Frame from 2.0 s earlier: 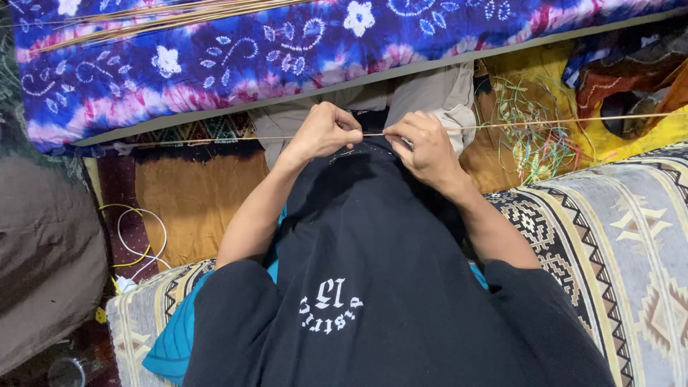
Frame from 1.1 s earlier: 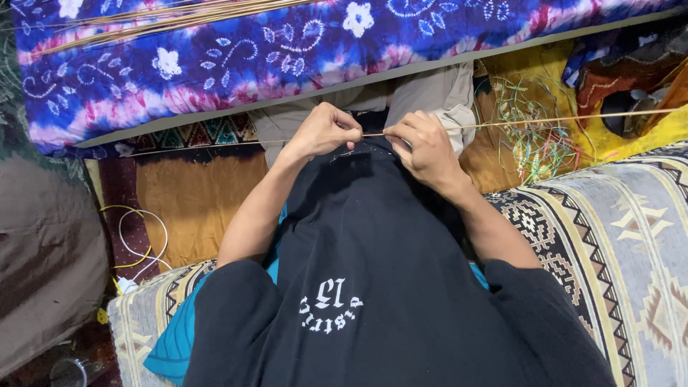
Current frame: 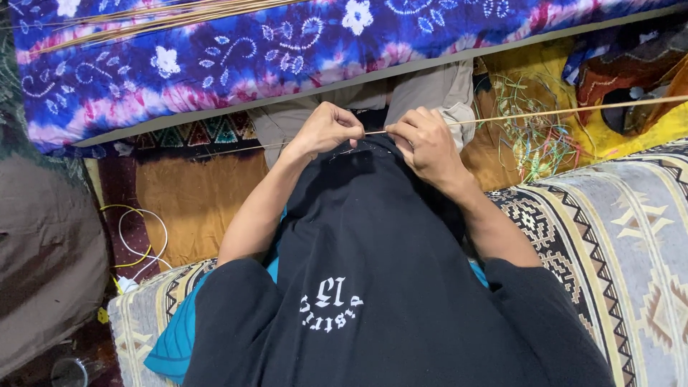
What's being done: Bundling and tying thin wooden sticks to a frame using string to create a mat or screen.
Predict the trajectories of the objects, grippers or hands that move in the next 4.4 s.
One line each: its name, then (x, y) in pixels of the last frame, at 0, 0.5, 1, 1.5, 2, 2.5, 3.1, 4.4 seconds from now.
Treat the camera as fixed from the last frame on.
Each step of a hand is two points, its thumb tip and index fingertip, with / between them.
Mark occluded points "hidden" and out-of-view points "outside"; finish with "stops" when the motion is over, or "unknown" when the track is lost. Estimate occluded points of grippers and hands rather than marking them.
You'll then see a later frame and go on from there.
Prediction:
long thin wooden stick: (393, 131) (395, 133) (398, 132) (398, 134) (398, 133) (399, 131) (394, 129) (352, 132)
left hand: (363, 135)/(363, 138) (364, 138)/(363, 141) (365, 138)/(363, 141) (366, 139)/(365, 142) (356, 140)/(362, 141) (353, 139)/(365, 139) (339, 137)/(356, 133) (349, 137)/(363, 129)
right hand: (389, 133)/(388, 133) (390, 136)/(388, 137) (393, 136)/(392, 137) (394, 136)/(393, 137) (395, 138)/(394, 137) (396, 136)/(395, 135) (412, 132)/(411, 128) (399, 136)/(403, 134)

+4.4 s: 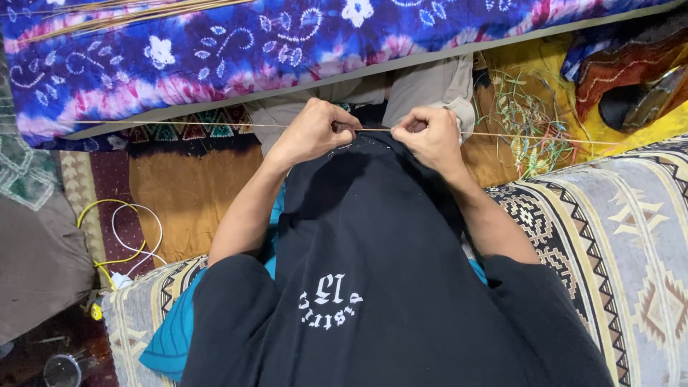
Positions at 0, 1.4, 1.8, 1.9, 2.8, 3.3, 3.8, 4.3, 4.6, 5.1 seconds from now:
long thin wooden stick: (349, 129) (330, 130) (327, 131) (327, 131) (326, 132) (329, 134) (325, 136) (328, 140) (326, 136) (343, 138)
left hand: (346, 134)/(360, 126) (343, 135)/(356, 134) (340, 136)/(354, 132) (338, 135)/(353, 133) (336, 136)/(352, 133) (353, 145)/(366, 136) (344, 143)/(358, 139) (359, 149)/(371, 144) (346, 143)/(357, 139) (367, 141)/(363, 141)
right hand: (396, 133)/(400, 131) (391, 137)/(397, 135) (398, 136)/(397, 135) (398, 137)/(394, 136) (399, 140)/(397, 141) (384, 144)/(384, 144) (400, 145)/(398, 146) (385, 149)/(387, 149) (399, 142)/(398, 143) (397, 142)/(396, 137)

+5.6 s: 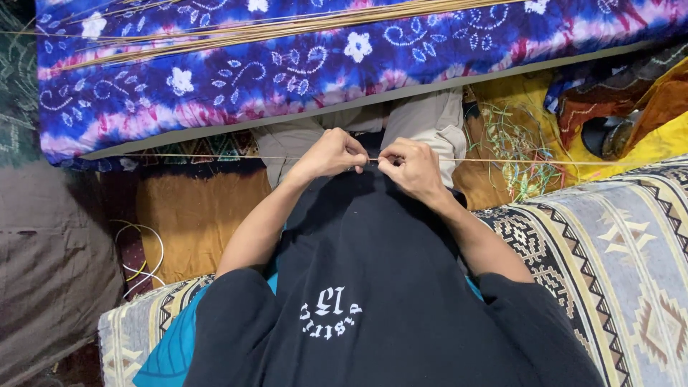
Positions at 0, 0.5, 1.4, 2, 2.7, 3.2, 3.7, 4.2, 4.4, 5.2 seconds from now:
long thin wooden stick: (360, 159) (363, 154) (377, 140) (384, 141) (388, 142) (391, 147) (394, 151) (409, 173) stops
left hand: (364, 162)/(367, 163) (352, 158)/(359, 157) (315, 145)/(327, 145) (317, 144)/(327, 144) (333, 150)/(341, 151) (335, 154)/(344, 155) (341, 157)/(349, 159) (360, 173)/(365, 175) (362, 175)/(368, 180) (361, 177)/(369, 181)
right hand: (381, 161)/(382, 161) (397, 155)/(401, 155) (450, 143)/(448, 141) (467, 143)/(464, 138) (480, 143)/(477, 140) (482, 148)/(478, 143) (482, 150)/(477, 146) (384, 176)/(384, 175) (380, 177)/(379, 177) (380, 179)/(380, 178)

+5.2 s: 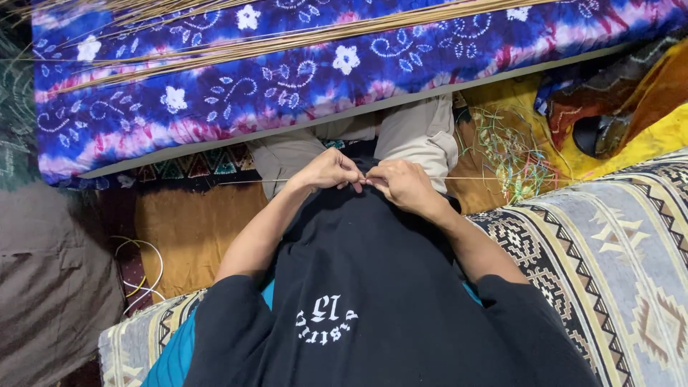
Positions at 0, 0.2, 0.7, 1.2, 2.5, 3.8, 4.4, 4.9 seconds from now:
left hand: (354, 180)/(363, 184) (353, 180)/(364, 182) (352, 182)/(362, 185) (358, 180)/(365, 181) (354, 181)/(363, 184) (363, 162)/(361, 169) (362, 174)/(364, 178) (362, 177)/(358, 180)

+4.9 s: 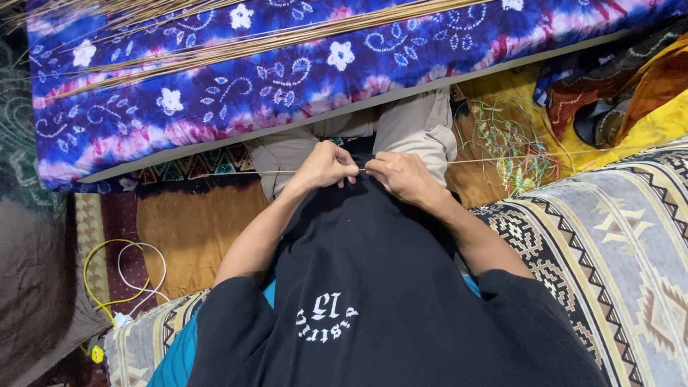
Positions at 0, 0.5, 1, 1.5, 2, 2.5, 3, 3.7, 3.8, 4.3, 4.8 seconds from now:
long thin wooden stick: (400, 167) (400, 168) (393, 156) (394, 156) (394, 155) (400, 155) (409, 154) (417, 154) (417, 154) stops
left hand: (358, 173)/(355, 176) (353, 174)/(357, 176) (363, 165)/(363, 145) (363, 163)/(365, 152) (355, 134)/(354, 126) (355, 158)/(358, 156) (355, 158)/(357, 162) stops
right hand: (368, 170)/(375, 173) (369, 173)/(374, 174) (379, 156)/(379, 156) (378, 156)/(379, 156) (375, 154)/(378, 156) (370, 154)/(376, 157) stops

